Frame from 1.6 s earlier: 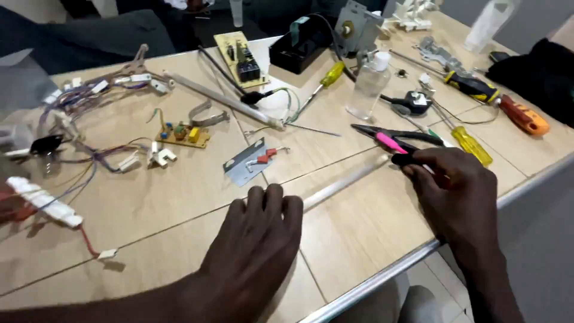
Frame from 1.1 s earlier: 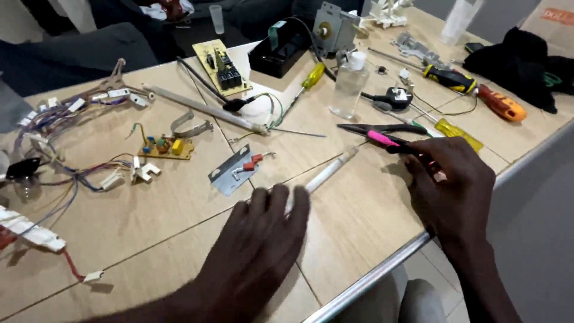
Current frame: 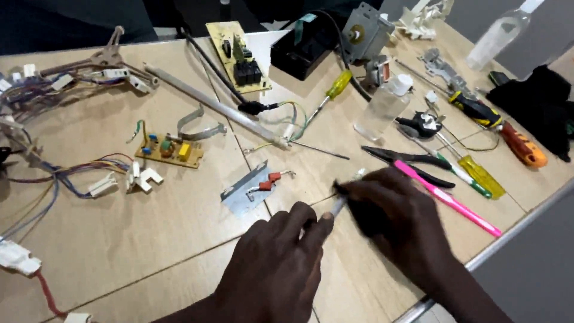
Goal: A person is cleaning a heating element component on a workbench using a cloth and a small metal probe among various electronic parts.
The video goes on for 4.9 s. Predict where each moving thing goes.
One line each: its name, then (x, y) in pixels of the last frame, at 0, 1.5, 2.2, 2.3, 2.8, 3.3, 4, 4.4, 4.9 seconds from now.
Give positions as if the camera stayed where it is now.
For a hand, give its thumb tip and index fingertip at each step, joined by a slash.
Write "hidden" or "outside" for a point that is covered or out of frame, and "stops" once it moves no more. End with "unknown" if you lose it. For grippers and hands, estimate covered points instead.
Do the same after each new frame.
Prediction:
white glass heating element tube: (337, 207) (344, 203) (344, 201) (346, 196) (325, 196) stops
small black cloth: (361, 210) (362, 210) (364, 213) (360, 240) (376, 216) (348, 201) (348, 204) (347, 210) (345, 221)
left hand: (316, 259)/(331, 218) (328, 267)/(338, 220) (329, 281)/(336, 221) (326, 284)/(334, 221) (301, 263)/(319, 215) (293, 264)/(319, 201) (297, 260)/(316, 202) (298, 260)/(319, 202) (292, 266)/(321, 207)
right hand: (359, 208)/(339, 185) (366, 210)/(351, 188) (370, 234)/(348, 204) (371, 242)/(350, 218) (366, 228)/(361, 195) (338, 189)/(332, 176) (339, 195)/(328, 188) (341, 195)/(333, 191) (382, 230)/(364, 204)

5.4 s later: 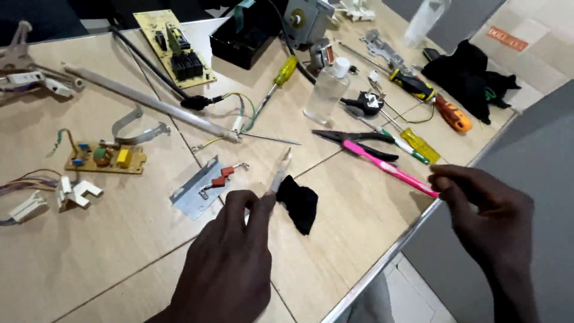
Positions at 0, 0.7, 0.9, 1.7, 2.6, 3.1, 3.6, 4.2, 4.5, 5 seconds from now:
small black cloth: (300, 205) (296, 202) (309, 179) (295, 187) (289, 177) stops
left hand: (247, 251)/(270, 197) (252, 256)/(272, 194) (257, 241)/(268, 190) (259, 247)/(266, 193) (262, 244)/(267, 190) (263, 243)/(266, 191) (259, 241)/(266, 190) (263, 248)/(267, 190) stops
right hand: (439, 180)/(432, 171) (295, 209)/(289, 184) (310, 176)/(312, 170) (291, 180)/(276, 172) (272, 165)/(273, 162) (274, 165)/(272, 164) stops

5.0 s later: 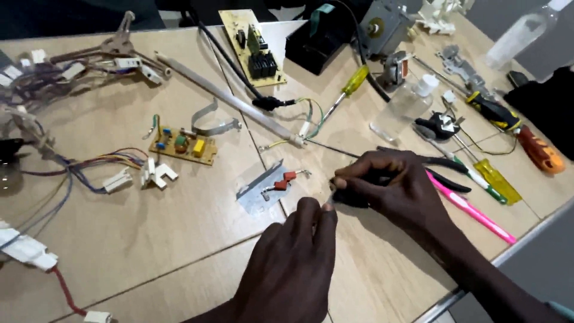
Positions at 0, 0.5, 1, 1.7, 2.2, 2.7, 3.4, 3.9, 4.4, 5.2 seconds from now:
white glass heating element tube: (330, 199) (328, 203) (329, 205) (329, 200) (329, 201) (325, 203) (333, 204) (339, 206) stops
small black cloth: (352, 195) (350, 204) (346, 197) (346, 197) (343, 199) (343, 203) (352, 189) (371, 189) (363, 200) (374, 193)
left hand: (314, 264)/(328, 212) (315, 267)/(332, 216) (306, 272)/(331, 218) (310, 273)/(332, 213) (309, 275)/(332, 215) (309, 276)/(332, 217) (307, 268)/(331, 217) (319, 265)/(341, 221) (315, 272)/(340, 219) (313, 269)/(341, 221)
right hand: (336, 182)/(333, 178) (332, 193)/(327, 193) (334, 186)/(329, 183) (329, 179)/(327, 184) (327, 180)/(325, 186) (326, 189)/(321, 193) (345, 200)/(346, 179) (358, 190)/(353, 180) (344, 189)/(344, 195) (349, 184)/(350, 190)

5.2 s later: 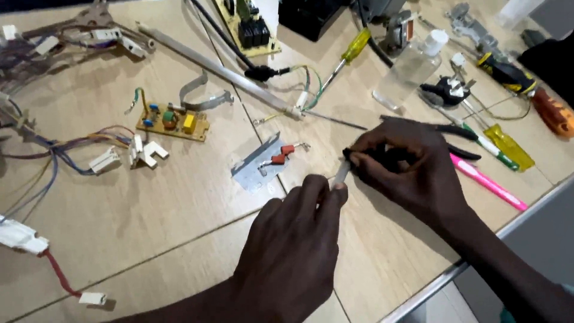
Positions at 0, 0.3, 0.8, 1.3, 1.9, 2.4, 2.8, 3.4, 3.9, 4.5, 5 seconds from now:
small black cloth: (377, 160) (376, 166) (378, 164) (375, 171) (386, 153) (374, 168) (378, 163) (377, 162) (377, 162) (379, 156) (379, 155)
left hand: (315, 241)/(342, 192) (315, 245)/(342, 188) (317, 240)/(342, 192) (315, 244)/(341, 191) (341, 223)/(346, 191) (340, 227)/(349, 191) (325, 245)/(345, 190) (330, 252)/(345, 189) (327, 255)/(346, 187) (331, 252)/(348, 189) (338, 250)/(348, 187)
right hand: (350, 152)/(352, 159) (346, 162)/(348, 163) (347, 159)/(350, 161) (342, 169)/(343, 169) (377, 148)/(376, 151) (356, 164)/(357, 159) (354, 161)/(354, 163) (350, 160)/(348, 160) stops

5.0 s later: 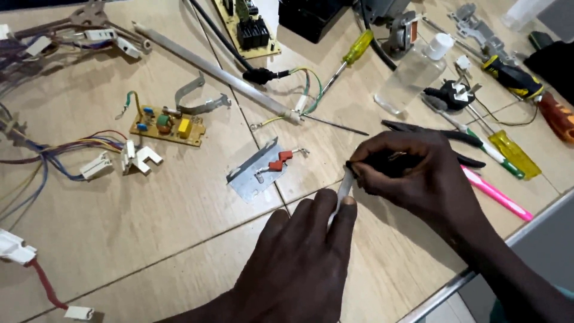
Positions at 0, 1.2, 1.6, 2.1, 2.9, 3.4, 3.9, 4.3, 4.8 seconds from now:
white glass heating element tube: (344, 188) (348, 183) (346, 201) (338, 197) (336, 203) (331, 193) (327, 197) (323, 197) (329, 184)
small black cloth: (381, 164) (386, 171) (380, 186) (376, 193) (378, 184) (390, 170) (374, 178) (363, 171) (350, 208)
left hand: (337, 262)/(349, 196) (341, 262)/(352, 199) (338, 262)/(353, 202) (323, 257)/(344, 203) (318, 256)/(332, 234) (295, 253)/(316, 239) (298, 238)/(310, 235) (306, 232)/(305, 233) (323, 228)/(317, 212)
right hand: (350, 169)/(348, 167) (353, 175)/(347, 177) (346, 189)/(346, 187) (339, 195)/(341, 193) (343, 189)/(341, 195) (365, 168)/(360, 160) (343, 173)/(340, 172) (339, 170)/(337, 166) (319, 196)/(320, 202)

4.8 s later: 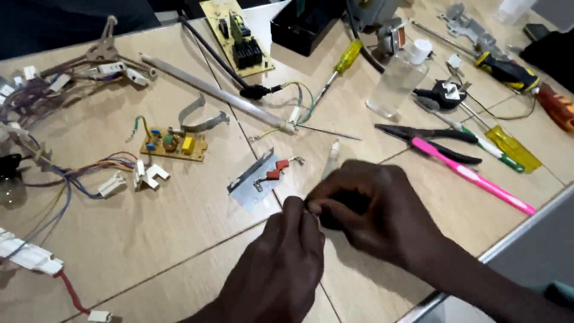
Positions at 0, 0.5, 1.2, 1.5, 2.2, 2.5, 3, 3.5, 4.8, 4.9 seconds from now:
white glass heating element tube: (319, 188) (316, 204) (320, 189) (318, 179) (322, 180) (329, 185) (335, 181) (336, 183) (336, 192) (336, 192)
small black cloth: (339, 210) (345, 183) (363, 181) (364, 182) (367, 180) (362, 179) (373, 143) (355, 165) (392, 181) (401, 181)
left hand: (316, 231)/(310, 216) (318, 227)/(308, 244) (316, 229)/(309, 220) (320, 230)/(313, 213) (325, 224)/(316, 209) (336, 243)/(333, 204) (322, 271)/(338, 201) (320, 265)/(335, 205) (316, 286)/(336, 223) (313, 278)/(336, 221)
right hand: (309, 200)/(311, 206) (319, 173)/(317, 188) (344, 173)/(333, 166) (354, 162)/(359, 166) (364, 158)/(366, 158) (364, 160)/(365, 161) (384, 145)/(385, 128) (342, 154)/(337, 148) (399, 167)/(396, 159) (401, 163)/(392, 149)

